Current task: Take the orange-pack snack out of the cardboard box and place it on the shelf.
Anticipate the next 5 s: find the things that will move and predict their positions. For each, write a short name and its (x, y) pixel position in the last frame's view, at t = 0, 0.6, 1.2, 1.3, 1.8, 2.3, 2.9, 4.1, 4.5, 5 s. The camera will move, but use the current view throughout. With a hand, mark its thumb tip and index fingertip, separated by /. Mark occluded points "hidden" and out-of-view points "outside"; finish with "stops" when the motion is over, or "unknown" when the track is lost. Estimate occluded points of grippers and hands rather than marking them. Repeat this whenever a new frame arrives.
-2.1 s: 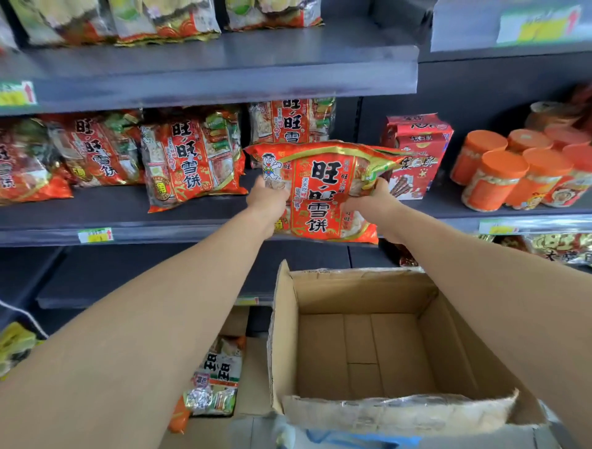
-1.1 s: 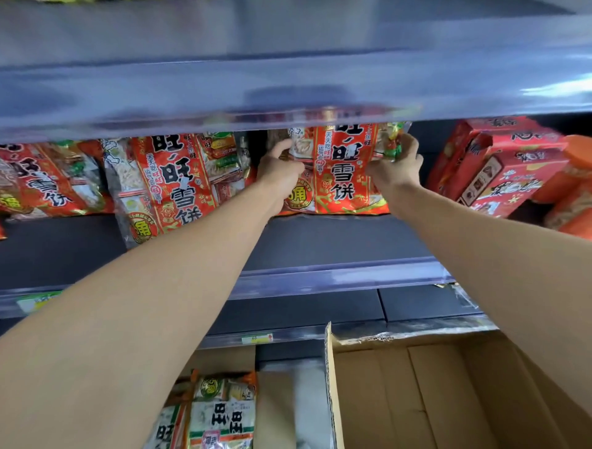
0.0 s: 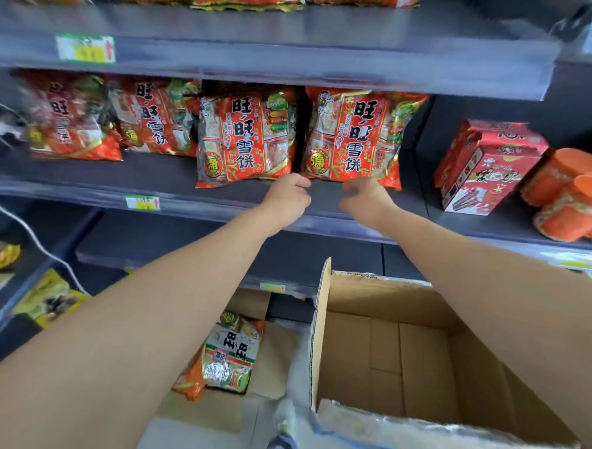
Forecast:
orange rice cracker pack: (231, 352) (231, 352) (231, 352) (231, 352) (229, 351) (233, 351) (227, 301) (262, 232) (277, 219) (284, 213)
left hand: (305, 196)/(309, 181) (147, 271)/(163, 261) (128, 297)/(142, 295) (146, 306)/(157, 302) (206, 329)/(206, 328) (222, 332)/(218, 322) (211, 290)/(210, 279) (235, 240)/(234, 233) (255, 229)/(250, 222) (261, 220)/(257, 209)
right hand: (345, 204)/(342, 186) (208, 269)/(201, 263) (183, 305)/(185, 301) (193, 312)/(196, 308) (234, 344)/(236, 337) (236, 341)/(246, 331) (230, 294)/(269, 293) (279, 238)/(292, 231) (296, 226)/(303, 217) (296, 217)/(312, 213)

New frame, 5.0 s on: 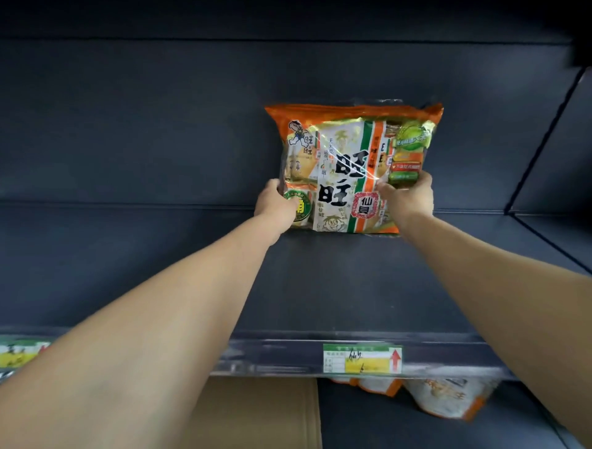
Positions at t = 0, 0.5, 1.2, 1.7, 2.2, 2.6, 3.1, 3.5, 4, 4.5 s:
orange rice cracker pack: (352, 169) (343, 167) (344, 111) stops
orange rice cracker pack: hidden hidden outside outside outside (167, 351) (336, 195) (342, 190) (345, 183) (303, 206)
left hand: (295, 198)/(281, 181) (283, 207)/(292, 190) outside outside outside (156, 220)/(97, 186) (302, 196)/(268, 165) (292, 201)/(282, 160) (280, 222)/(276, 191) outside
right hand: (378, 177)/(405, 172) (380, 209)/(387, 188) outside outside (236, 426)/(233, 413) (374, 195)/(369, 202) (378, 207)/(425, 174) (369, 224)/(408, 210) (373, 237)/(376, 221) outside

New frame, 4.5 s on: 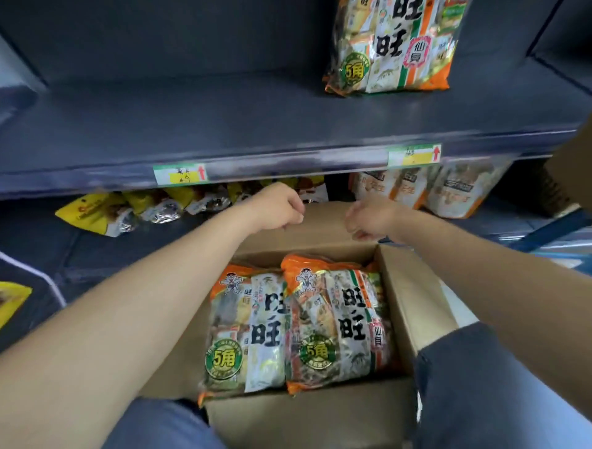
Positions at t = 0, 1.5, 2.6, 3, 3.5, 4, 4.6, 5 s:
orange rice cracker pack: (335, 322) (366, 143) (408, 30) (415, 26) (402, 41) stops
orange rice cracker pack: (248, 331) (248, 331) (248, 331) (248, 331) (248, 331) (251, 339) (269, 297) (371, 130)
left hand: (301, 218)/(302, 217) (321, 77)/(327, 63) (388, 74)/(355, 62) (370, 80)/(344, 67) (288, 221)/(287, 216) (233, 312)/(224, 295) (258, 274)/(229, 251) (345, 111)/(295, 57)
right hand: (351, 223)/(348, 226) (405, 158)/(398, 168) (436, 58)/(452, 45) (448, 65)/(472, 59) (323, 222)/(322, 225) (290, 307)/(313, 307) (298, 257)/(312, 263) (399, 80)/(425, 84)

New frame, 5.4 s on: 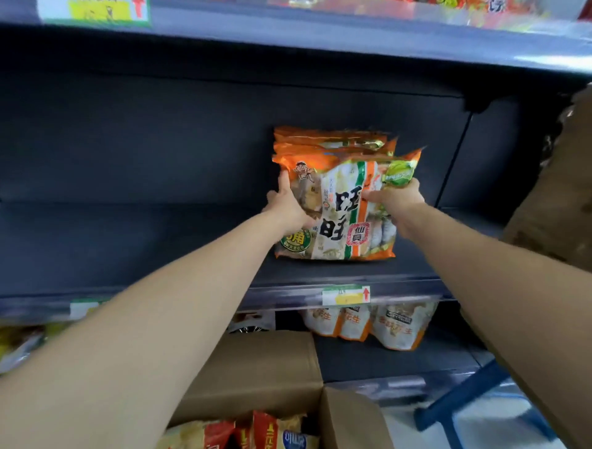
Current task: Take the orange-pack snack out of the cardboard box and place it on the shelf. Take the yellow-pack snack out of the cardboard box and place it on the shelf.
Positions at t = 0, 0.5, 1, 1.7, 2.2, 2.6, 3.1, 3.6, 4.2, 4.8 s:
orange rice cracker pack: (342, 206) (344, 206) (354, 214) stops
yellow potato chip bag: outside outside outside outside outside outside (69, 411) (57, 230) (123, 210) (98, 196)
yellow potato chip bag: (282, 433) (282, 433) (282, 433) outside outside outside (223, 359) (201, 203) (216, 191) (189, 187)
left hand: (317, 225)/(282, 170) (320, 234)/(290, 204) (273, 275)/(260, 255) outside outside outside/(164, 437) (80, 416)/(80, 355) (52, 238)/(21, 202) (128, 219)/(102, 189) (86, 201)/(78, 177)
right hand: (358, 185)/(398, 181) (358, 205)/(388, 214) (314, 251)/(327, 241) outside/(301, 442) outside outside/(304, 421) (187, 377)/(254, 340) (149, 213)/(217, 191) (194, 197)/(234, 176) (157, 192)/(196, 174)

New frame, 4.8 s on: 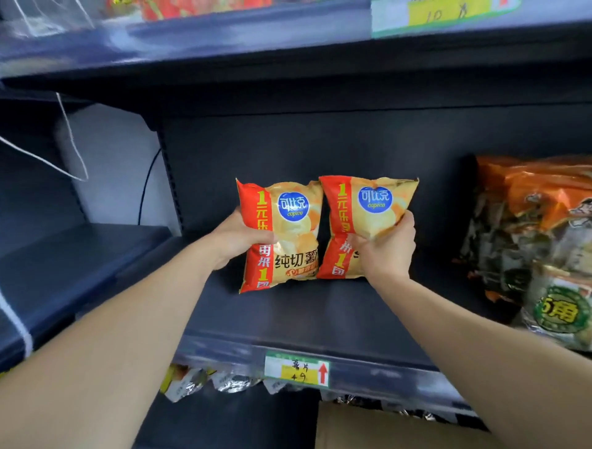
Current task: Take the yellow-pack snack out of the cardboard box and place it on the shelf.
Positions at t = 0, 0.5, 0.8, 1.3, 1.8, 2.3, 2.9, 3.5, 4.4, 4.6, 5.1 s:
yellow potato chip bag: (280, 233) (266, 211) (266, 209) (278, 209) (275, 216) stops
yellow potato chip bag: (364, 227) (339, 224) (346, 217) (341, 219) (340, 230) stops
yellow potato chip bag: outside outside outside outside outside outside outside outside outside outside (267, 306)
yellow potato chip bag: outside outside outside outside outside outside outside outside outside outside (410, 306)
left hand: (279, 240)/(269, 213) (274, 225)/(243, 198) (277, 220)/(247, 203) (265, 226)/(258, 208) (256, 226)/(258, 213) outside outside outside outside outside (205, 245)/(209, 250)
right hand: (346, 233)/(388, 214) (328, 228)/(364, 211) (334, 222)/(372, 206) (336, 247)/(371, 211) (336, 255)/(344, 230) outside outside outside outside outside (456, 283)/(457, 292)

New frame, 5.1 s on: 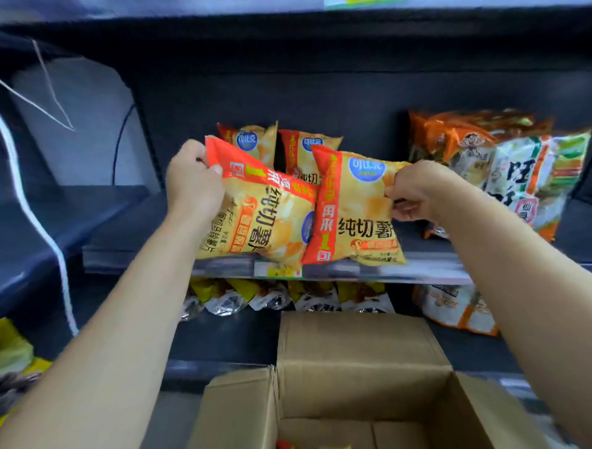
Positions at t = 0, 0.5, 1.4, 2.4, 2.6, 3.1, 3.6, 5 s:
yellow potato chip bag: (259, 208) (257, 204) (250, 183) (249, 173) (247, 192) stops
yellow potato chip bag: (356, 208) (330, 187) (324, 180) (318, 178) (314, 193) stops
yellow potato chip bag: outside outside outside outside outside outside outside (342, 356)
yellow potato chip bag: outside outside outside outside outside outside outside (419, 404)
left hand: (211, 163)/(216, 164) (226, 199)/(225, 195) (240, 190)/(229, 180) (233, 197)/(216, 187) (245, 194)/(232, 179) (329, 391)/(324, 384) outside (350, 356)/(340, 321)
right hand: (384, 187)/(383, 189) (341, 189)/(341, 179) (316, 187)/(338, 176) (310, 196)/(342, 185) (314, 200)/(339, 188) (360, 358)/(365, 349) outside (407, 336)/(402, 337)

